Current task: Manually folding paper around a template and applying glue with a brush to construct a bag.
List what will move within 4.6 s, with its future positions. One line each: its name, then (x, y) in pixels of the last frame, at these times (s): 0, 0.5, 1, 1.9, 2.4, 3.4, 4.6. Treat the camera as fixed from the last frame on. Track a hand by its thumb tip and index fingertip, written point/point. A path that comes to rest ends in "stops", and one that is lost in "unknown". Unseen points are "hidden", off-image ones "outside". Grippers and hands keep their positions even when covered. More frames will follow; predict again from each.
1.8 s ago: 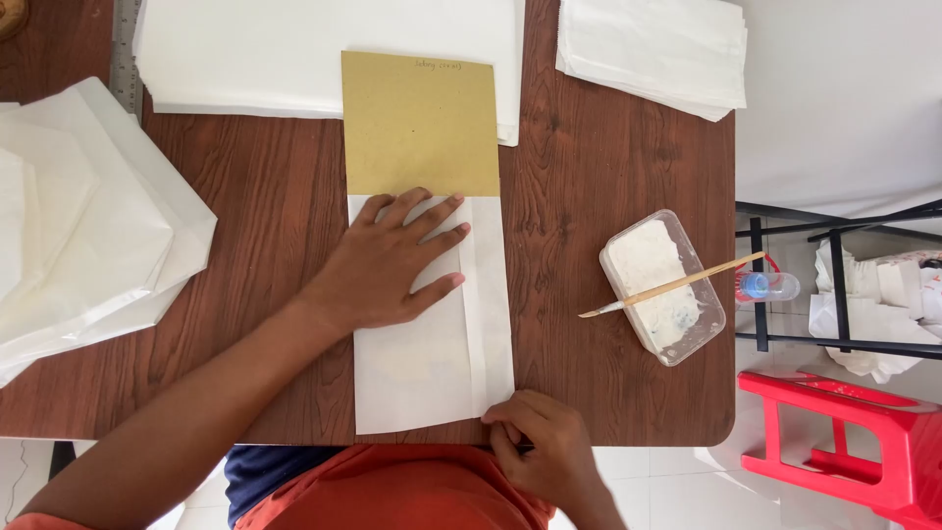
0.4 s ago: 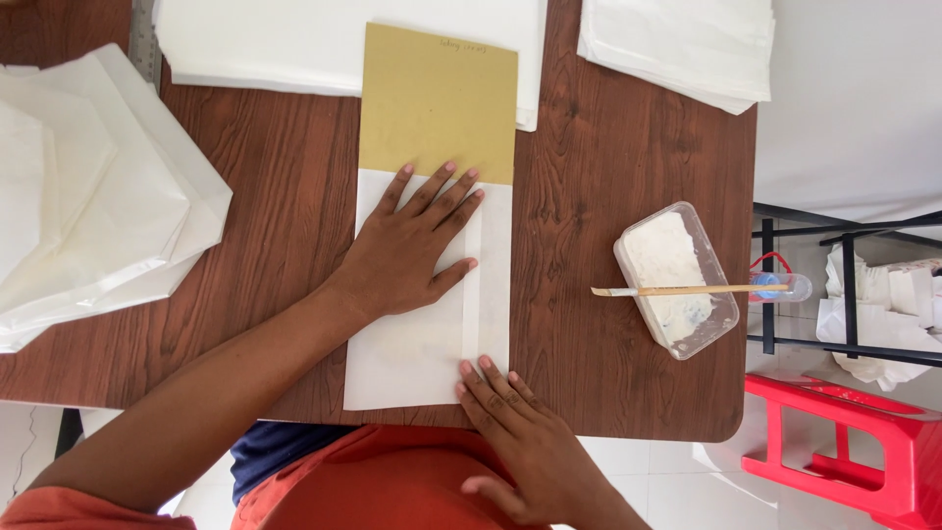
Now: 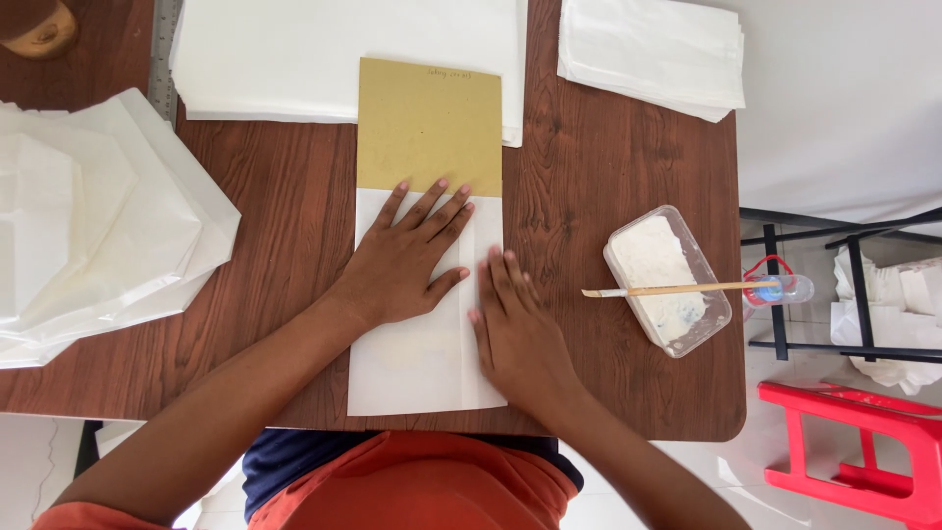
white paper sheet: (427, 309) (425, 311) (431, 313) (441, 313) (448, 315) (435, 305) (435, 305)
wooden glue brush: (679, 289) (679, 289) (679, 289) (679, 289) (679, 289) (675, 291) (874, 251)
left hand: (469, 271)/(472, 204) (450, 253)/(472, 208) (452, 249)/(473, 206) (438, 251)/(441, 231) (444, 265)/(447, 228) (456, 255)/(468, 212) (491, 288)/(529, 285)
right hand: (474, 313)/(482, 262) (438, 353)/(460, 280) (428, 478)/(416, 407) (509, 396)/(520, 370) (526, 404)/(535, 374) (745, 273)/(727, 294) (934, 259)/(876, 259)

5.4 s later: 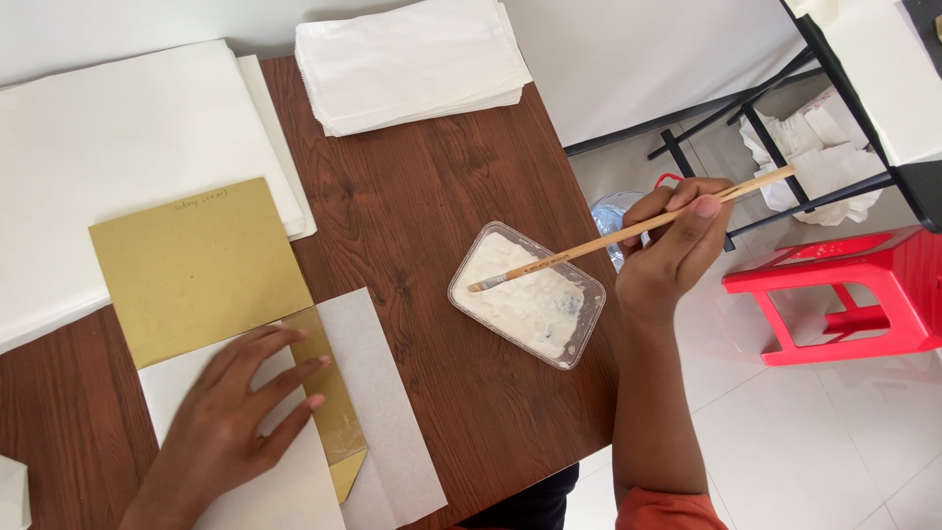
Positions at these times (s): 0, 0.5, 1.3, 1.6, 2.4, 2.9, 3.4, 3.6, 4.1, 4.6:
wooden glue brush: (631, 230) (621, 225) (631, 213) (596, 230) (422, 355) (440, 335) (435, 257) (471, 293) (450, 292) (459, 291)
left hand: (316, 396)/(321, 364) (300, 418)/(295, 369) (350, 372)/(347, 333) (370, 366)/(345, 307) (381, 381)/(328, 280) (384, 384)/(328, 281) (386, 387)/(337, 285) (385, 385)/(336, 283) (388, 396)/(325, 278) (389, 396)/(326, 279)
right hand: (711, 201)/(671, 205) (691, 192)/(656, 202) (693, 176)/(647, 193) (682, 199)/(636, 209) (437, 358)/(456, 336) (443, 336)/(454, 328) (444, 238)/(438, 253) (491, 286)/(478, 283) (455, 281)/(467, 287) (449, 290)/(458, 281)

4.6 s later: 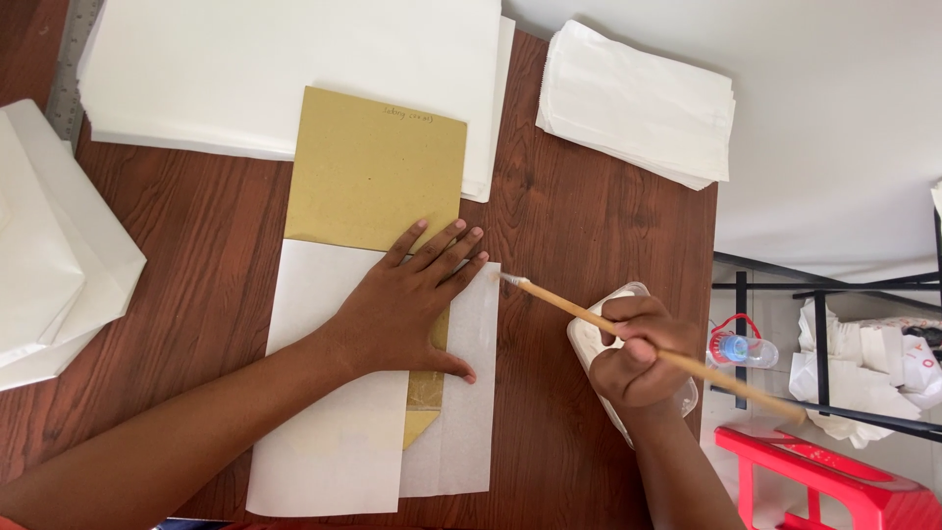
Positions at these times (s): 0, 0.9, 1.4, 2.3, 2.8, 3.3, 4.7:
wooden glue brush: (648, 347) (611, 378) (628, 360) (650, 373) (668, 366) (716, 348) (846, 354)
left hand: (475, 385)/(483, 253) (478, 384)/(487, 258) (479, 385)/(487, 258) (480, 383)/(487, 258) (480, 387)/(488, 259) (477, 392)/(492, 260) (467, 384)/(476, 277)
right hand: (639, 341)/(623, 330) (606, 398)/(591, 371) (618, 375)/(600, 352) (645, 376)/(622, 360) (663, 361)/(632, 351) (729, 346)/(675, 345) (891, 346)/(821, 343)

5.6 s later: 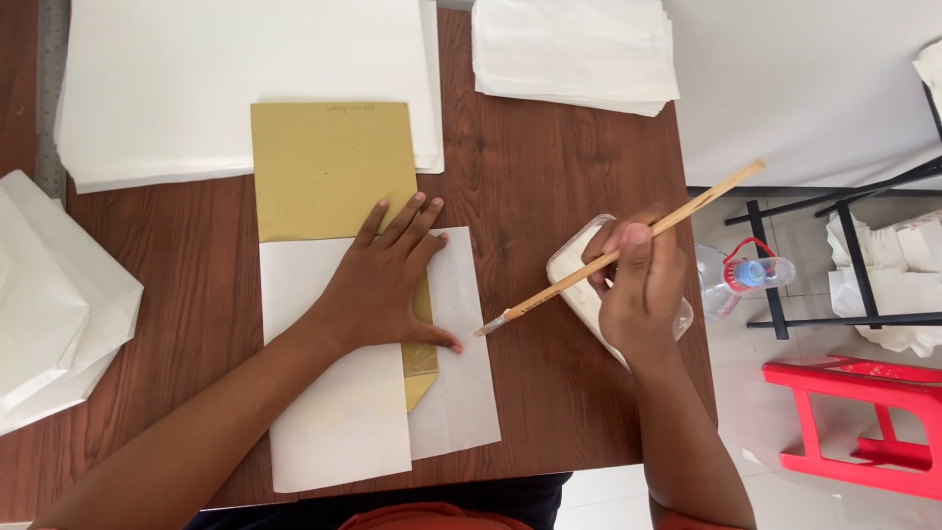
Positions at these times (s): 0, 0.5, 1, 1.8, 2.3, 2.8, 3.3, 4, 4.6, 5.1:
wooden glue brush: (620, 250) (610, 354) (611, 351) (608, 331) (844, 279) (784, 234) (805, 256) (582, 387) (606, 375) (638, 320)
left hand: (464, 352)/(442, 242) (463, 351)/(441, 242) (464, 353)/(440, 237) (467, 352)/(439, 235) (462, 346)/(442, 239) (459, 346)/(444, 238) (462, 329)/(447, 241) (458, 301)/(443, 242) (458, 302)/(442, 242) (470, 323)/(446, 238)
right hand: (647, 225)/(608, 244) (593, 370)/(578, 347) (603, 355)/(598, 345) (597, 329)/(591, 341) (861, 274)/(821, 271) (786, 220)/(732, 244) (842, 246)/(780, 261) (582, 372)/(609, 392) (637, 383)/(630, 380) (639, 314)/(621, 336)

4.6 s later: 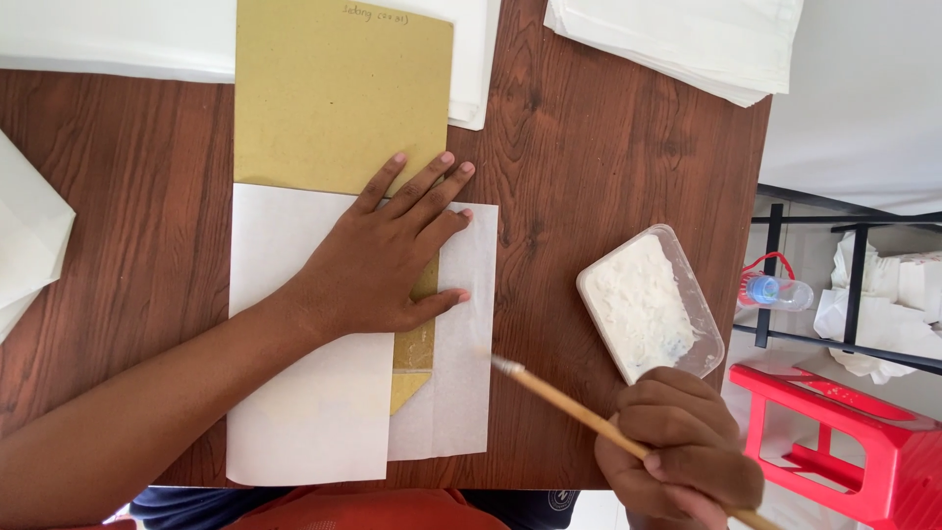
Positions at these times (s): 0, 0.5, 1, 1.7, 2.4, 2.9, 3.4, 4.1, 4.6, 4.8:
wooden glue brush: (643, 453) (699, 396) (636, 414) (636, 452) (929, 368) (940, 368) (768, 339) (628, 488) (634, 483) (695, 493)
left hand: (470, 296)/(463, 217) (479, 324)/(469, 214) (475, 337)/(470, 213) (475, 336)/(469, 215) (471, 332)/(470, 213) (467, 333)/(465, 218) (473, 329)/(467, 216) (479, 324)/(469, 217) stops
right hand: (691, 492)/(666, 460) (709, 399)/(665, 400) (682, 452)/(654, 417) (656, 480)/(627, 446) outside/(897, 352) outside/(888, 348) (864, 321)/(776, 330) outside/(641, 491) (657, 510)/(631, 472) (693, 506)/(659, 478)

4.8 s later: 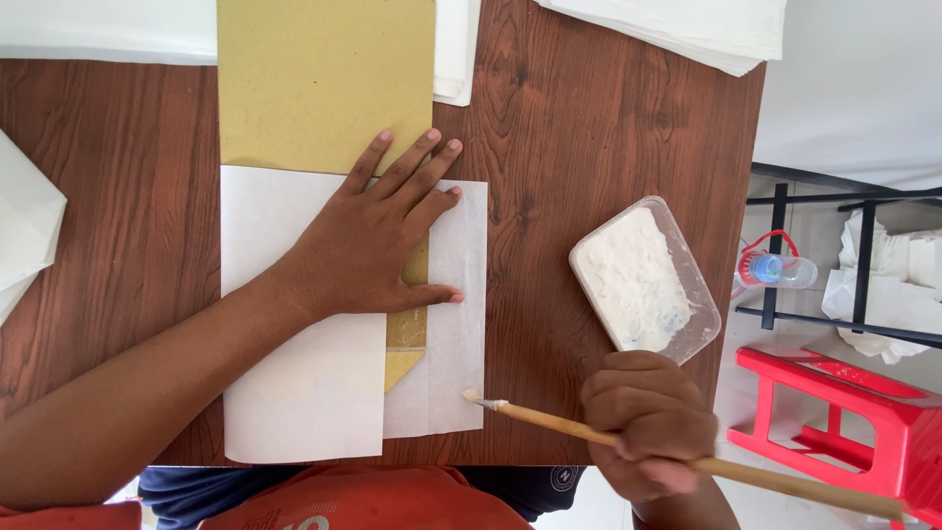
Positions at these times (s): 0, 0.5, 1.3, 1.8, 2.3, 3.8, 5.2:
wooden glue brush: (674, 456) (656, 445) (659, 358) (578, 478) (596, 456) (854, 386) (628, 462)
left hand: (466, 303)/(454, 195) (466, 302)/(453, 195) (463, 330)/(454, 193) (461, 331)/(453, 192) (460, 333)/(451, 194) (438, 322)/(445, 197) (458, 335)/(448, 199)
right hand: (669, 467)/(641, 445) (639, 451)/(621, 436) (658, 352)/(629, 362) (567, 455)/(602, 485) (578, 428)/(630, 486) (871, 382)/(802, 358) (677, 503)/(650, 464)

